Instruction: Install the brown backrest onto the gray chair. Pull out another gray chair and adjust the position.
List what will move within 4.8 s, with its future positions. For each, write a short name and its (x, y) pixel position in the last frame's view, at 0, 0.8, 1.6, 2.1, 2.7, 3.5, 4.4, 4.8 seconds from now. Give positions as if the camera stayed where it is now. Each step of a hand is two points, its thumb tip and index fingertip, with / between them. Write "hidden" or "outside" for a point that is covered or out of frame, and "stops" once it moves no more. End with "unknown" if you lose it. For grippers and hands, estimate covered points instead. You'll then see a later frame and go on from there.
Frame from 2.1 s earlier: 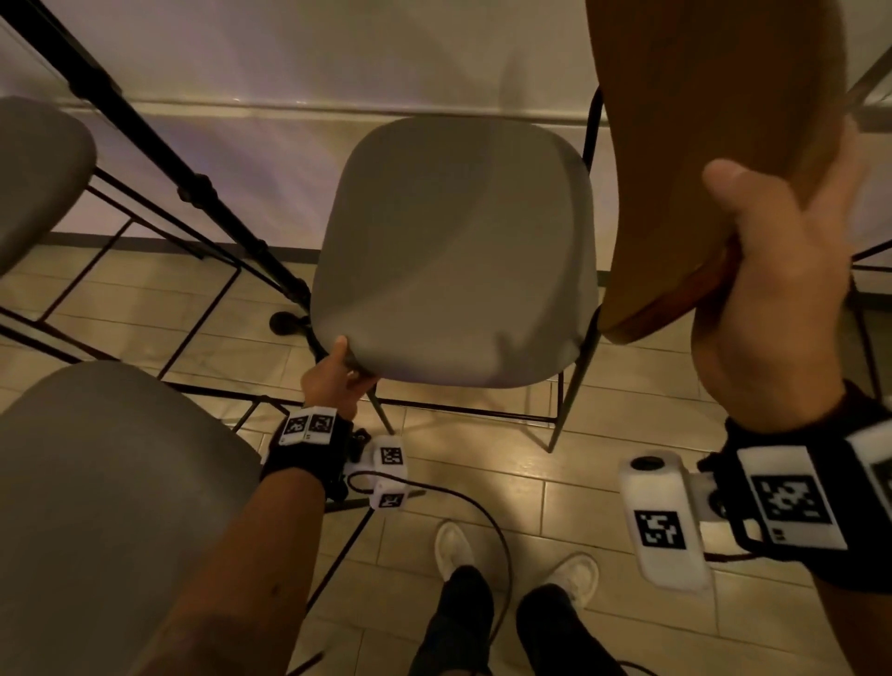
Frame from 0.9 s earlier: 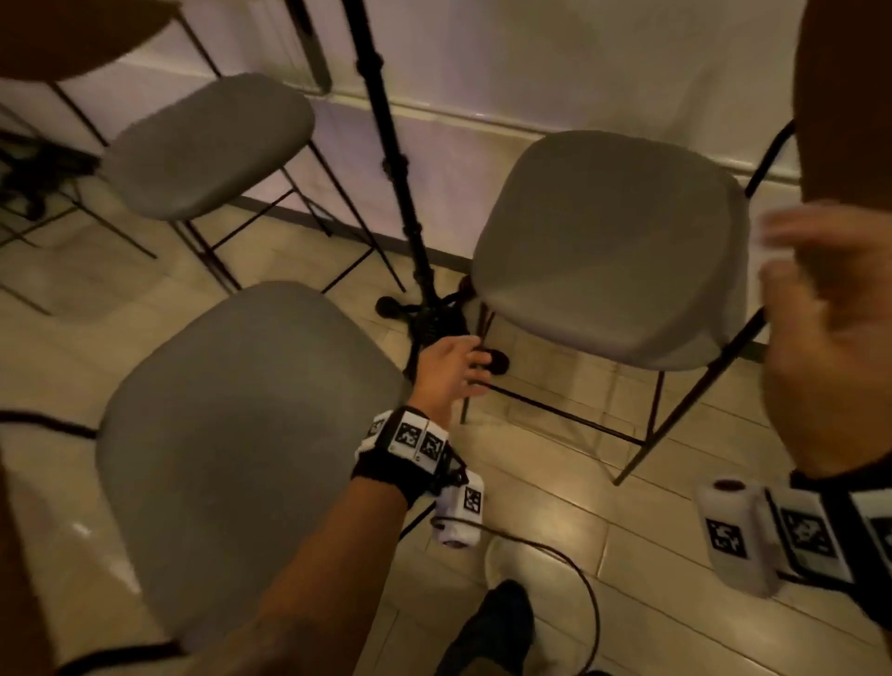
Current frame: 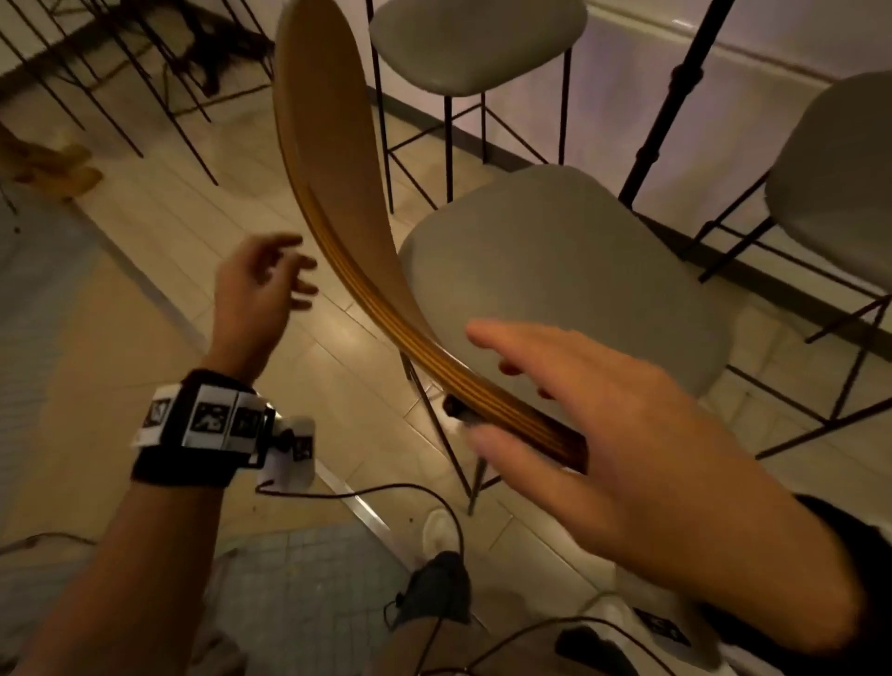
gray chair with brown backrest: (557, 286) (547, 312) (539, 270) (540, 272) (567, 261) (583, 256) (583, 271) (583, 271)
left hand: (297, 251)/(306, 239) (284, 153)/(320, 109) (325, 173)/(319, 136) (328, 179)/(327, 139) (387, 142)/(378, 111) (417, 124)/(409, 84) outside outside
right hand: (470, 436)/(454, 335) (406, 358)/(476, 364) (517, 281)/(591, 272) (467, 268)/(570, 271) (527, 222)/(618, 233) (555, 200)/(639, 195) (377, 89)/(362, 88) (433, 72)/(440, 91)

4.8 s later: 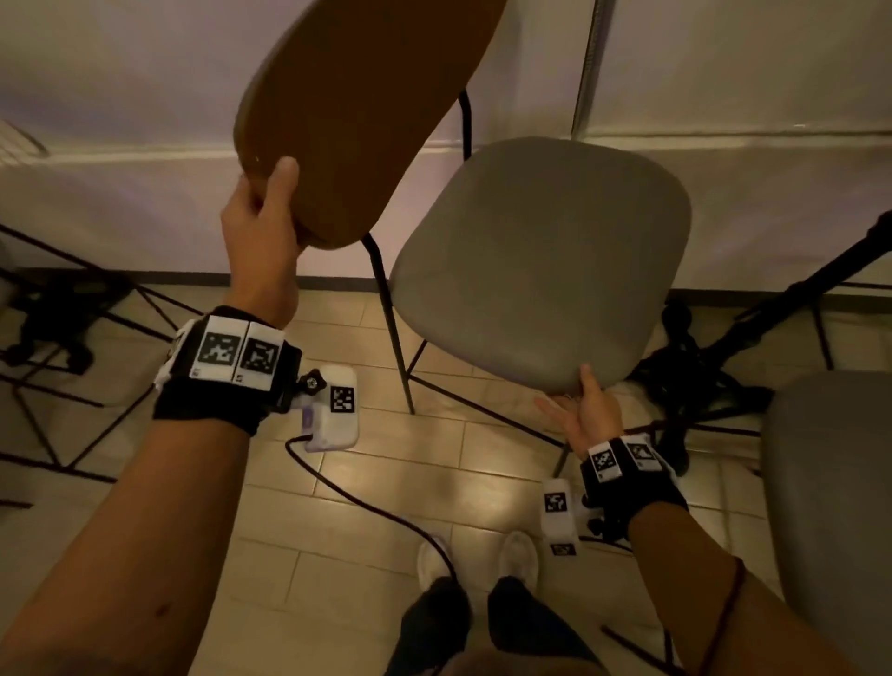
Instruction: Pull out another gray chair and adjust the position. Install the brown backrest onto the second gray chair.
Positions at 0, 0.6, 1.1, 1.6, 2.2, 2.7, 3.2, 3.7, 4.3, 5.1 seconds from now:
gray chair with brown backrest: (839, 502) (839, 502) (839, 502) (839, 502) (839, 502) (839, 502) (839, 502) (839, 502) outside outside
gray chair with brown backrest: (541, 262) (543, 254) (561, 230) (564, 237) (574, 241) (576, 242) (559, 226) stops
left hand: (286, 167)/(278, 157) (358, 221)/(347, 187) (416, 182)/(376, 141) (419, 187)/(385, 148) (461, 198)/(382, 136) (454, 202)/(356, 127) (568, 471)/(573, 407) unknown
right hand: (579, 365)/(573, 367) (620, 346)/(616, 344) (649, 304)/(646, 313) (656, 314)/(654, 323) (673, 312)/(668, 321) (667, 322)/(666, 324) (706, 503)/(698, 511) unknown

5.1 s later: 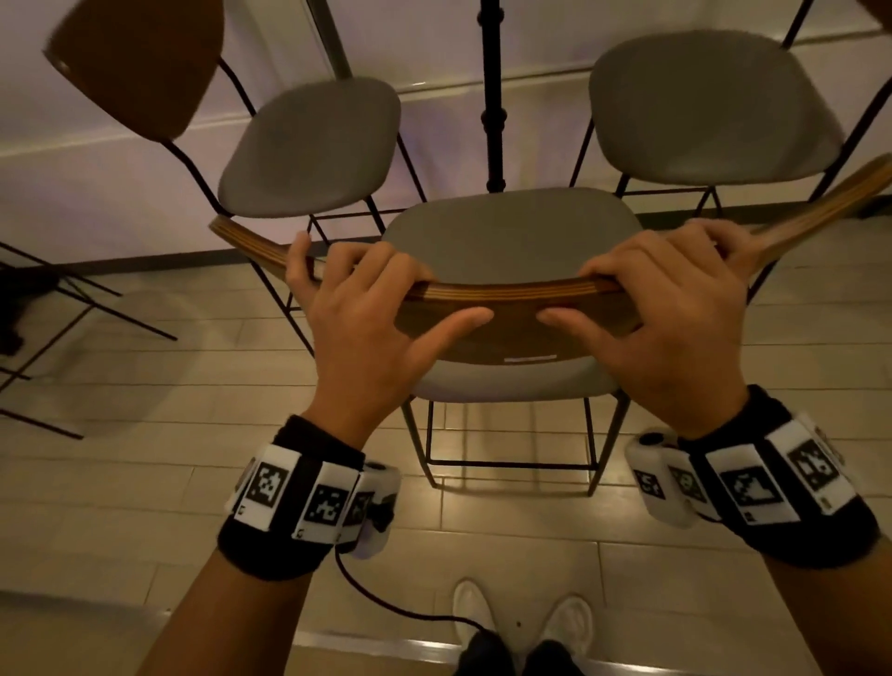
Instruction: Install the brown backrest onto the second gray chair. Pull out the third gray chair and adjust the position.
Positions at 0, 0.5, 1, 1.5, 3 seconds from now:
gray chair with brown backrest: (513, 290) (505, 289) (472, 297) stops
left hand: (484, 298)/(427, 292) (495, 304)/(454, 283) outside (737, 151)/(706, 178) (665, 156)/(656, 178)
right hand: (544, 292)/(589, 274) (535, 298)/(559, 267) outside outside outside

